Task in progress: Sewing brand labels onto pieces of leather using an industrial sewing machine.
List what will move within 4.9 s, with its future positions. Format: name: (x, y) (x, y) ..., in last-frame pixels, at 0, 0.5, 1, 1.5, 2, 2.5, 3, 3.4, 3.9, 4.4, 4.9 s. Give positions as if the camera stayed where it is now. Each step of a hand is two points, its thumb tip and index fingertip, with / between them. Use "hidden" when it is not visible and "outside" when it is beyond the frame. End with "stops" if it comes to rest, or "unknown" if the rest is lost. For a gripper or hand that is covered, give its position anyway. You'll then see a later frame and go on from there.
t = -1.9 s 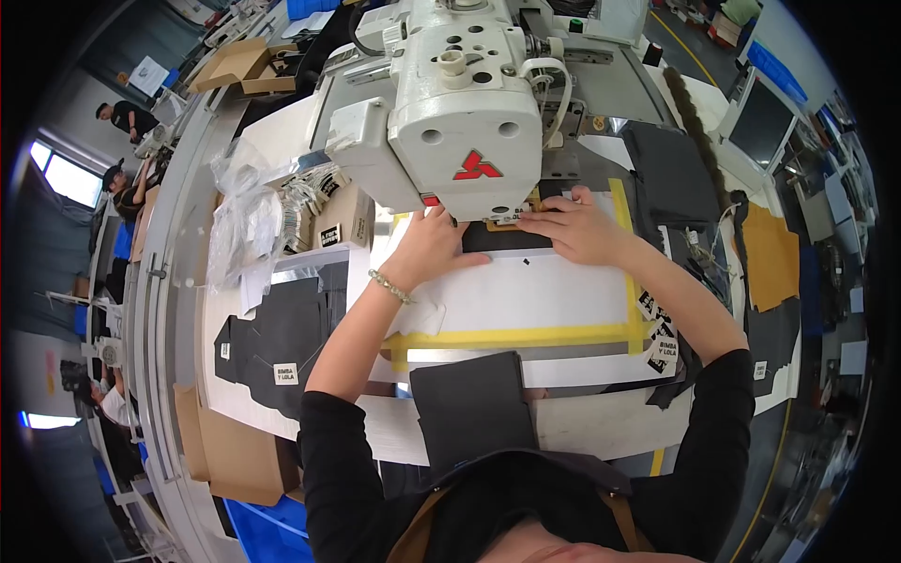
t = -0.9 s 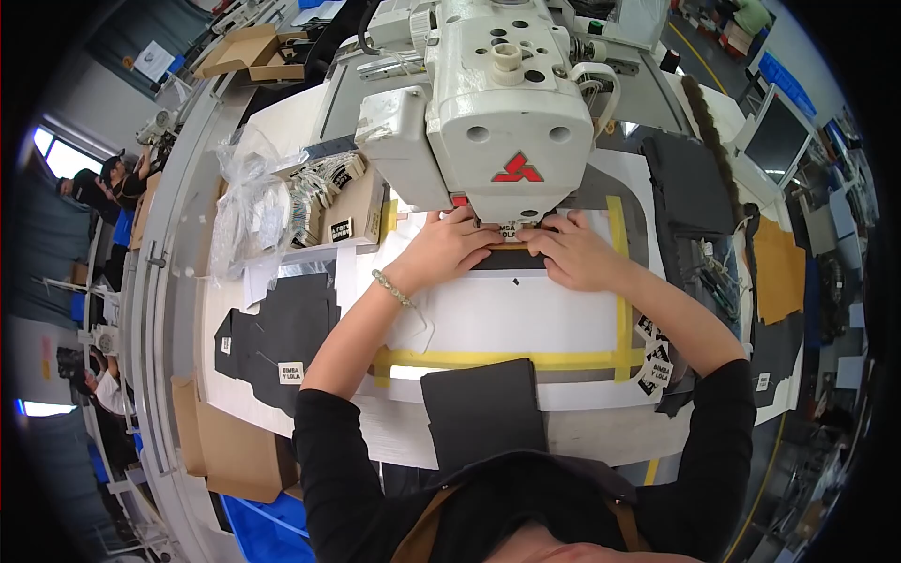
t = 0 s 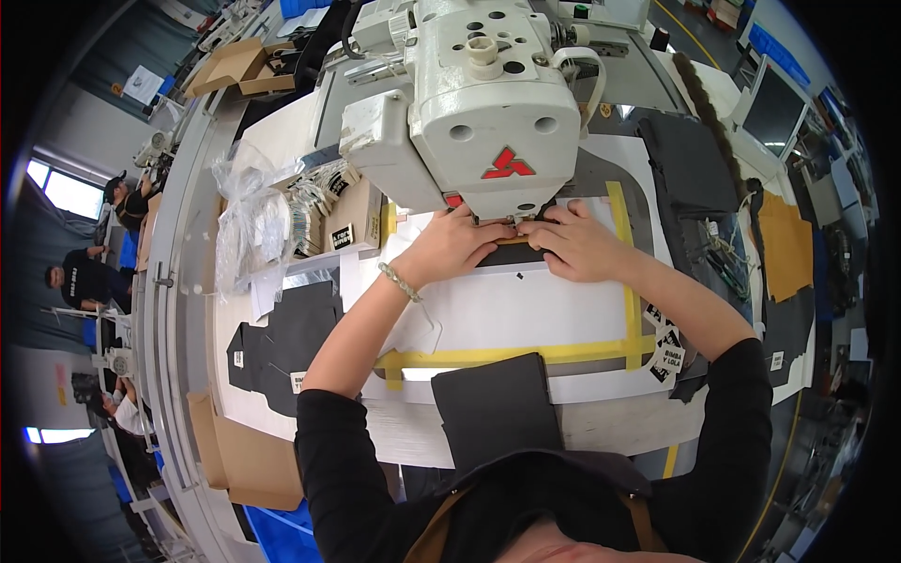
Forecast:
black leather piece with brand label: (514, 248) (511, 246) (514, 228) (512, 228) (534, 226) (535, 216) (563, 249) (542, 294) (520, 311) (522, 332) (493, 307)
thread snips: hidden hidden hidden hidden hidden hidden hidden (722, 251) (729, 239) (552, 265) (577, 247)
left hand: (489, 251)/(508, 235) (489, 246)/(508, 233) (487, 229)/(504, 216) (475, 242)/(492, 217) (489, 261)/(499, 254) (500, 248)/(501, 240) (518, 301)/(525, 292) (514, 360)/(524, 346) (530, 371)/(543, 358) (553, 388)/(563, 382) (470, 280)/(467, 278)
right hand: (550, 255)/(539, 245) (545, 253)/(536, 244) (556, 230)/(557, 228) (553, 228)/(550, 225) (579, 244)/(574, 236) (579, 241)/(571, 230) (615, 303)/(607, 294) (715, 272)/(732, 246) (722, 246)/(725, 252) (574, 265)/(549, 252) (588, 261)/(577, 238)

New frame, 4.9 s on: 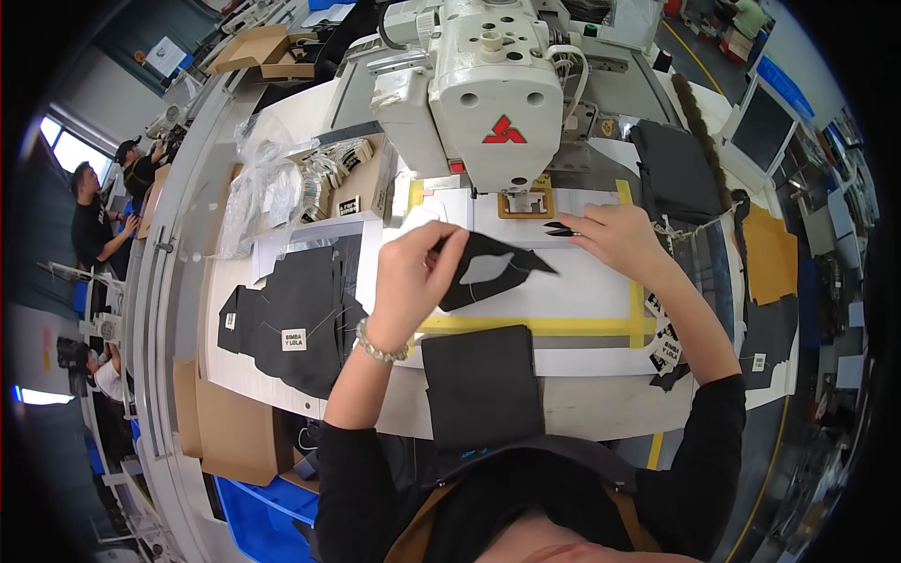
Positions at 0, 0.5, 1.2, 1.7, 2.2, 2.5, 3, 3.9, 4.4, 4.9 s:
black leather piece with brand label: (486, 270) (307, 322) stops
thread snips: (566, 229) (660, 240) (673, 238) (681, 236) stops
small white backing pad: hidden (427, 234) (427, 224) (528, 260) (523, 240) (526, 238) (525, 247) (523, 232) (527, 211) (526, 208)
left hand: (467, 242)/(464, 241) (249, 356)/(249, 344) (420, 240)/(433, 227) (524, 265)/(527, 244) (521, 252)/(524, 225) (514, 247)/(512, 231) (522, 256)/(520, 246) (520, 260)/(522, 238) (528, 270)/(529, 233) (534, 270)/(532, 233)
right hand: (576, 246)/(567, 223) (660, 246)/(659, 221) (666, 231)/(668, 212) (551, 271)/(547, 257) (531, 246)/(548, 251) (533, 244)/(557, 246) (535, 253)/(545, 251) (536, 272)/(535, 228) (543, 275)/(537, 228) (548, 265)/(544, 225)

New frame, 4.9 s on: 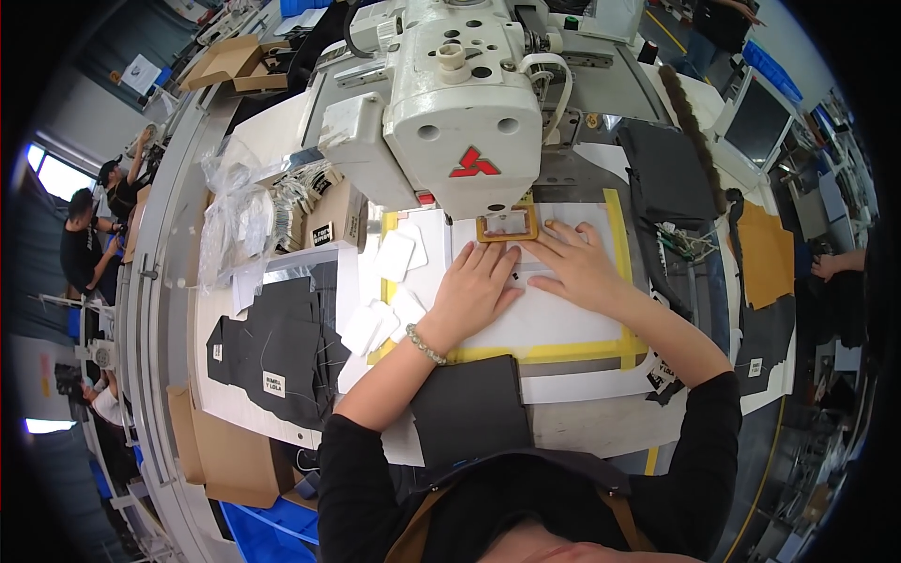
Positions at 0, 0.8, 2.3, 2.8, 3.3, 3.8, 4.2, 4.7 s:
plain black leather piece: (470, 410) (470, 410) (470, 410) (470, 410) (476, 413) (481, 415) (596, 244) (601, 238)
left hand: (518, 291)/(514, 252) (528, 276)/(519, 230) (461, 390)/(461, 358) (463, 387)/(462, 356) (465, 377)/(466, 369) (479, 407)/(478, 402) (522, 289)/(522, 248) (530, 272)/(518, 225)
right hand: (532, 283)/(527, 240) (533, 280)/(528, 242) (535, 377)/(518, 351) (583, 347)/(584, 317) (557, 361)/(561, 352) (538, 416)/(509, 420) (621, 294)/(635, 239) (629, 272)/(634, 220)

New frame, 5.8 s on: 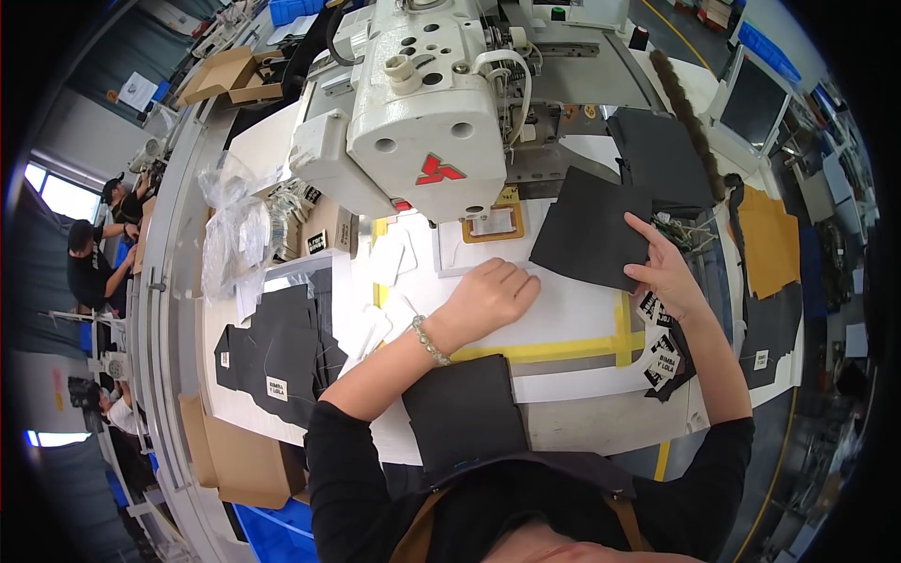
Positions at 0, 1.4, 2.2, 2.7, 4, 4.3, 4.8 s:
plain black leather piece: (591, 231) (490, 232) stops
left hand: (518, 290)/(527, 276) (460, 274)/(469, 257) (449, 282)/(441, 261) (450, 282)/(443, 267) (447, 280)/(449, 259) (446, 281)/(448, 258) (447, 280)/(456, 264)
right hand: (625, 271)/(624, 216) (549, 261)/(532, 240) (565, 255)/(556, 249) (569, 258)/(558, 254) (566, 257)/(552, 248) (566, 256)/(549, 243) (569, 257)/(546, 238)

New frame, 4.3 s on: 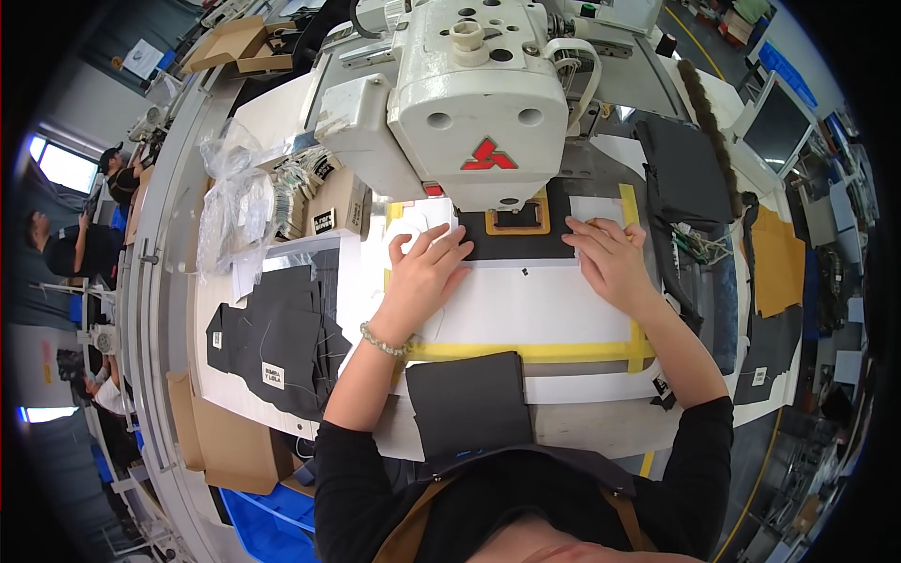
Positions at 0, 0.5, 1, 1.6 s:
right hand: (586, 255)/(571, 241) (588, 256)/(568, 235) (593, 257)/(569, 236) (598, 238)/(586, 222)

